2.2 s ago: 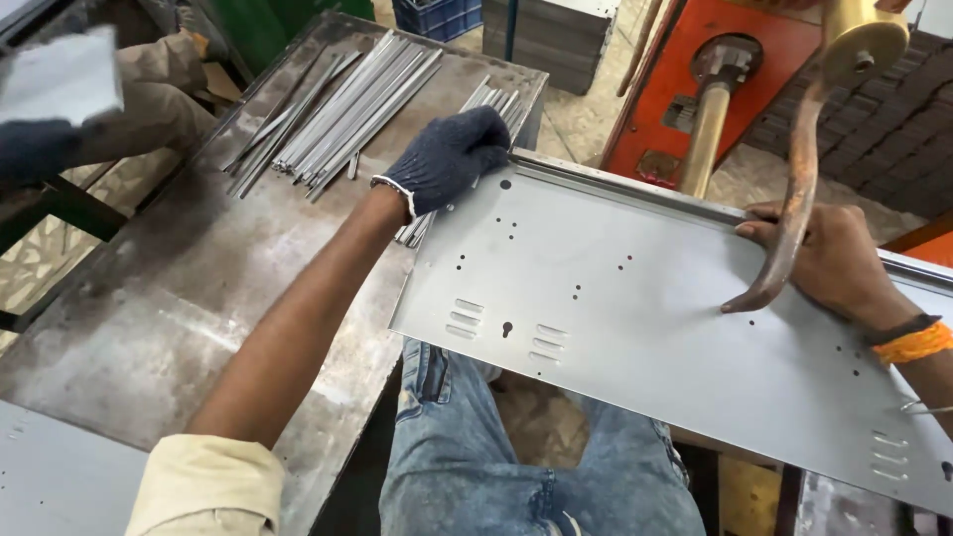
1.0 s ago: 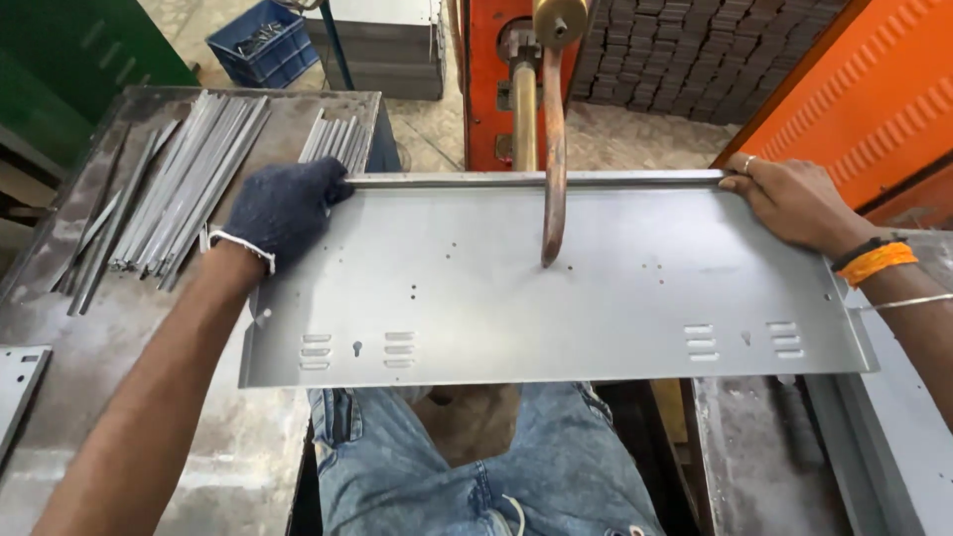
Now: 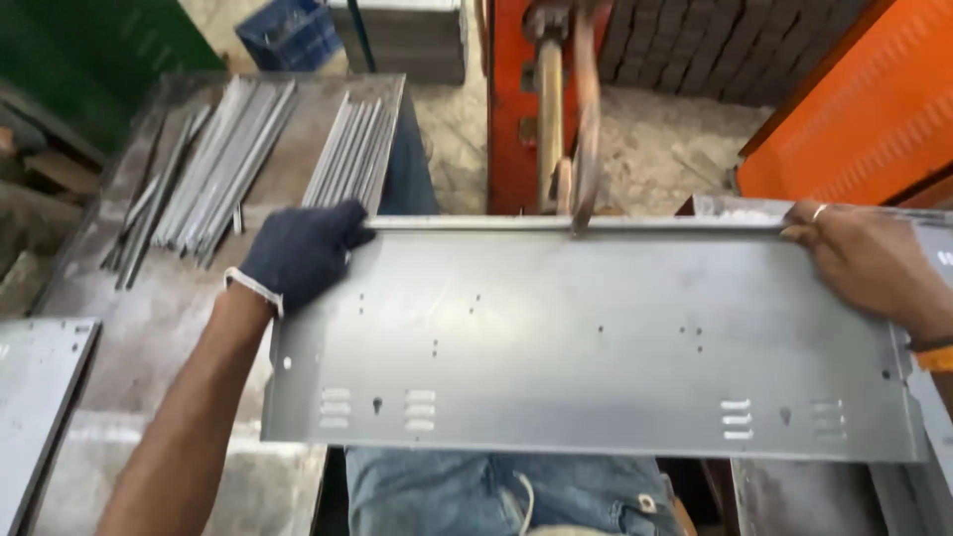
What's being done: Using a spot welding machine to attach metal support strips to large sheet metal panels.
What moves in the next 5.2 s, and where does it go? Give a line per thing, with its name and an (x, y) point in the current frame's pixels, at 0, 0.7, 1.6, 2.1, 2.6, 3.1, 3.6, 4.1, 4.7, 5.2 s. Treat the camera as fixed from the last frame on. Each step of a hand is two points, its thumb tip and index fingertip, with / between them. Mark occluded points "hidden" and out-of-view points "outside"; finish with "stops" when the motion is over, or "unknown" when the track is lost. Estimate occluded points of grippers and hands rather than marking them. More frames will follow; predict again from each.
vented sheet metal panel: (588, 337) (650, 351) (730, 343) (735, 343) (571, 331) (479, 332) (457, 344) (430, 330) (366, 357) (456, 408)
long metal spacer bar: (578, 231) (655, 243) (726, 240) (728, 240) (588, 234) (498, 226) (462, 237) (446, 228) (395, 254) (476, 312)
thin metal support strip: (578, 223) (654, 236) (726, 233) (727, 233) (589, 228) (491, 220) (455, 231) (424, 223) (373, 249) (455, 308)
left hand: (357, 247)/(355, 239) (449, 236)/(448, 227) (533, 224)/(529, 207) (541, 185)/(532, 174) (540, 236)/(519, 207) (491, 233)/(444, 241) (471, 247)/(409, 257) (442, 238)/(383, 251) (376, 265)/(323, 273) (476, 325)/(418, 329)
right hand: (785, 239)/(790, 228) (729, 253)/(751, 245) (786, 251)/(821, 240) (803, 254)/(836, 250) (642, 242)/(665, 225) (670, 230)/(673, 219) (635, 232)/(650, 233) (609, 218)/(626, 217) (608, 241)/(604, 239) (661, 304)/(653, 286)

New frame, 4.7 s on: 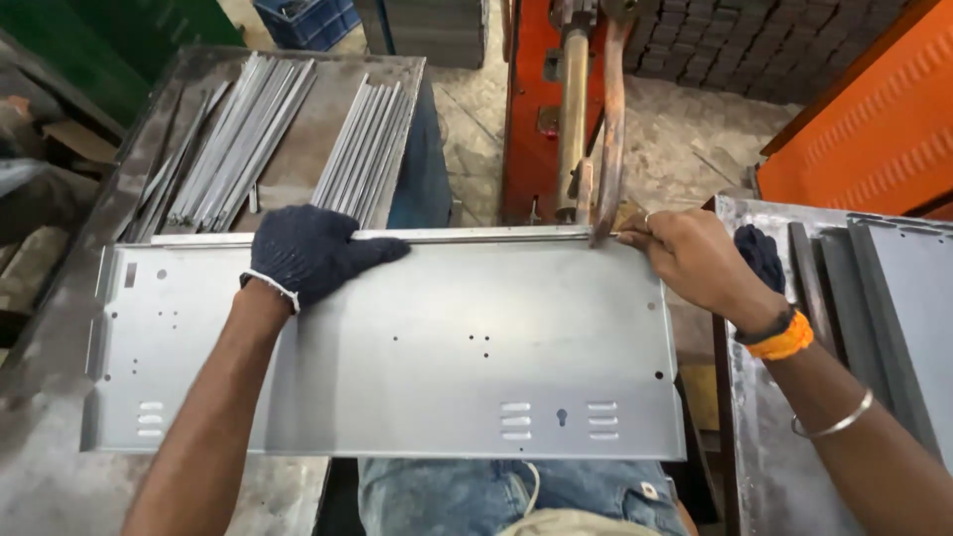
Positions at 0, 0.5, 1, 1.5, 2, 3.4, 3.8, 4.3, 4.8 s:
vented sheet metal panel: (384, 345) (458, 392) (512, 418) (529, 425) (388, 413) (278, 341) stops
vented sheet metal panel: (923, 328) (923, 328) (923, 328) (923, 328) (923, 328) (923, 328) (923, 328) outside outside
long metal spacer bar: (417, 241) (496, 305) (551, 341) (561, 352) (631, 300) (855, 396) (932, 423) outside outside
thin metal support strip: (395, 235) (475, 299) (536, 337) (532, 345) (301, 358) hidden hidden hidden hidden
left hand: (397, 252)/(343, 257) (496, 318)/(437, 319) (549, 380)/(509, 341) (543, 379)/(509, 341) (345, 343)/(338, 344) (749, 367)/(748, 367) (783, 371)/(778, 380) (793, 369)/(787, 382) (840, 276)/(839, 274)
right hand: (637, 239)/(633, 236) (689, 307)/(681, 287) (623, 380)/(634, 332) (629, 356)/(645, 333) (745, 370)/(755, 364) (825, 386)/(838, 376) (892, 385)/(905, 383) (931, 386)/(940, 378) outside

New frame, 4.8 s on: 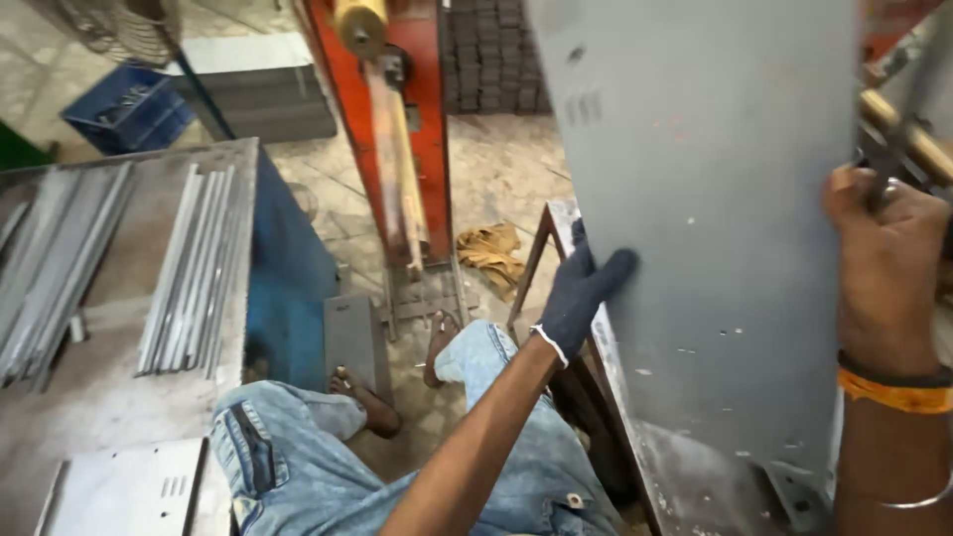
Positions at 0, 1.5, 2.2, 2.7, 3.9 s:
vented sheet metal panel: (707, 238) (318, 304) (261, 314) (303, 287) (375, 258)
long metal spacer bar: (893, 149) (629, 320) (438, 228) (444, 169) (443, 176)
left hand: (620, 254)/(627, 251) (431, 329)/(432, 303) (422, 341)/(425, 313) (430, 345)/(431, 313) (205, 403)/(207, 396)
right hand: (830, 170)/(831, 216) (634, 275)/(620, 286) (452, 232)/(445, 219) (420, 179)/(437, 152) (491, 164)/(488, 160)

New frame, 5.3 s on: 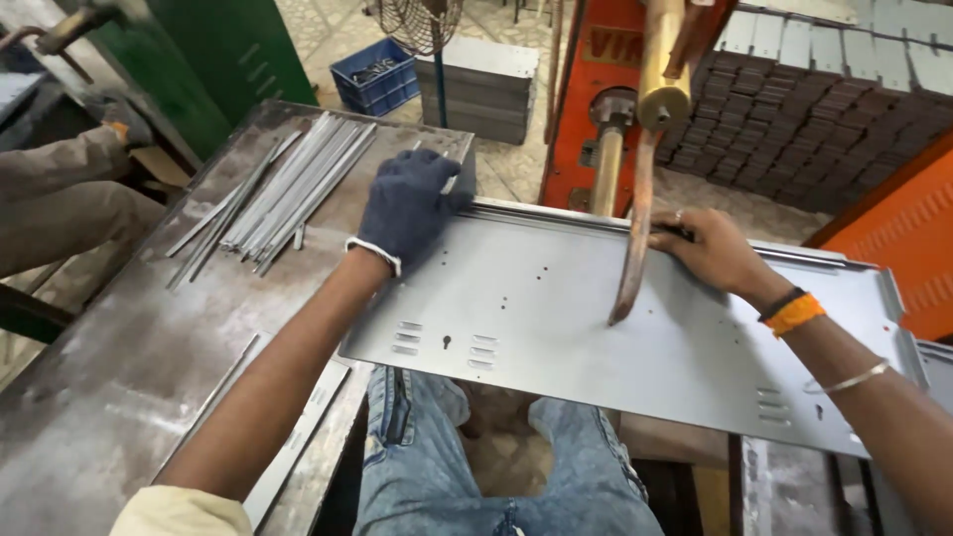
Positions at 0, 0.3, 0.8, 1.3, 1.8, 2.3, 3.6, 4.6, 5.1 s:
vented sheet metal panel: (625, 320) (625, 318) (625, 316) (610, 312) (626, 319) (608, 399) (703, 449) (785, 469) (721, 447)
long metal spacer bar: (663, 234) (648, 231) (638, 228) (650, 236) (636, 235) (622, 298) (730, 337) (785, 359) (744, 330)
thin metal support strip: (625, 222) (633, 224) (627, 220) (636, 227) (637, 229) (623, 291) (731, 330) (785, 352) (745, 322)
left hand: (454, 197)/(452, 178) (435, 195)/(450, 173) (446, 183)/(457, 154) (455, 199)/(458, 197) (456, 204)/(458, 199) (423, 256)/(435, 247) (537, 293)/(540, 282) (574, 299)/(583, 296) (532, 246)/(536, 244)
right hand: (653, 240)/(645, 223) (666, 237)/(659, 228) (664, 239)/(658, 228) (714, 249)/(705, 229) (802, 263)/(824, 277) (822, 350)/(853, 359) (778, 352)/(787, 344) (847, 387)/(881, 401) (793, 346)/(817, 332)

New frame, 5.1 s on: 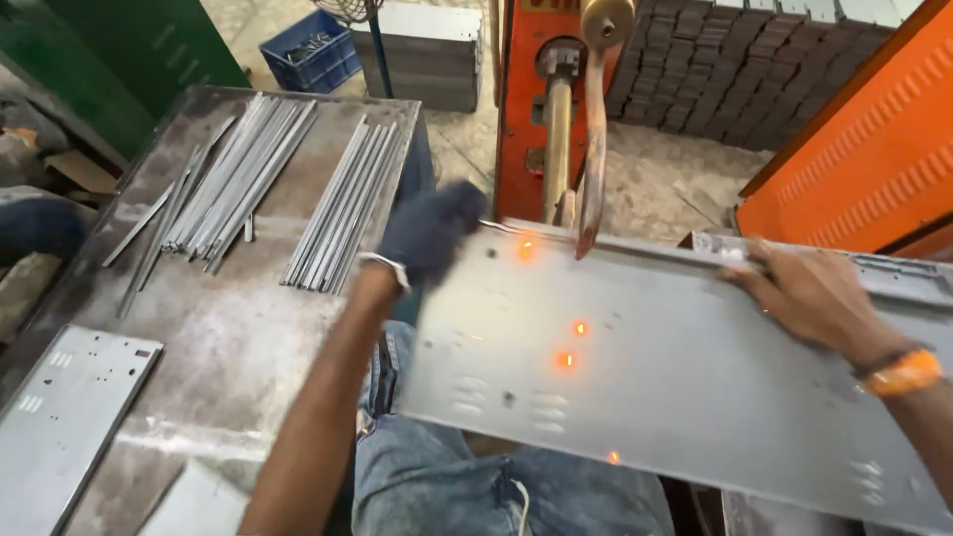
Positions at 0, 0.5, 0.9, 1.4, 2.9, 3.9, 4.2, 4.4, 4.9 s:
vented sheet metal panel: (677, 372) (583, 349) (486, 346) (473, 363) (383, 384) (510, 456) (430, 451) (247, 496) (244, 435)
long metal spacer bar: (685, 259) (591, 242) (501, 243) (509, 258) (409, 279) (572, 371) (645, 352) (607, 323) (404, 336)
thin metal support strip: (685, 252) (588, 239) (499, 241) (500, 254) (396, 274) (506, 377) (393, 381) (141, 445) (175, 448)
left hand: (473, 208)/(478, 205) (509, 239)/(494, 236) (446, 247)/(419, 245) (513, 265)/(478, 267) (424, 291)/(378, 297) (546, 386)/(522, 364) (431, 362)/(427, 358) (234, 400)/(245, 381) (233, 408)/(220, 389)
right hand: (731, 268)/(751, 251) (605, 238)/(613, 227) (654, 248)/(655, 239) (639, 257)/(641, 254) (616, 268)/(613, 262) (628, 373)/(612, 352) (757, 379)/(768, 358) (697, 394)/(717, 397) (468, 367)/(486, 367)

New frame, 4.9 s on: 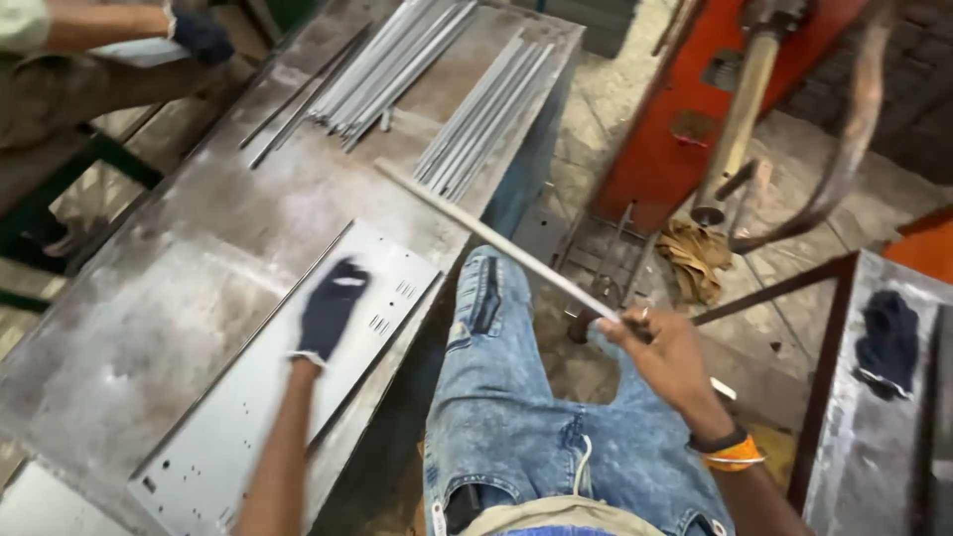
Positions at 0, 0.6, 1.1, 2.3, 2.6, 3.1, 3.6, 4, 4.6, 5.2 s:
vented sheet metal panel: outside outside outside outside outside (831, 282) (858, 278) (769, 253) (748, 235) (735, 247)
long metal spacer bar: (551, 275) (883, 524) outside outside outside outside (821, 233) (853, 178) (831, 167) (826, 180)
thin metal support strip: hidden hidden hidden hidden hidden hidden hidden hidden (514, 110) (493, 147)
left hand: (366, 286)/(359, 265) (856, 493)/(830, 476) (891, 507)/(870, 501) outside (916, 461)/(949, 441) (740, 342)/(766, 319) (730, 349)/(761, 317) (723, 331)/(743, 303) (475, 195)/(470, 196) (453, 215)/(444, 218)
right hand: (610, 329)/(624, 336) (879, 515)/(899, 514) outside outside outside outside (857, 252)/(857, 238) (877, 190)/(887, 194) (893, 216)/(896, 209) (895, 235)/(892, 234)

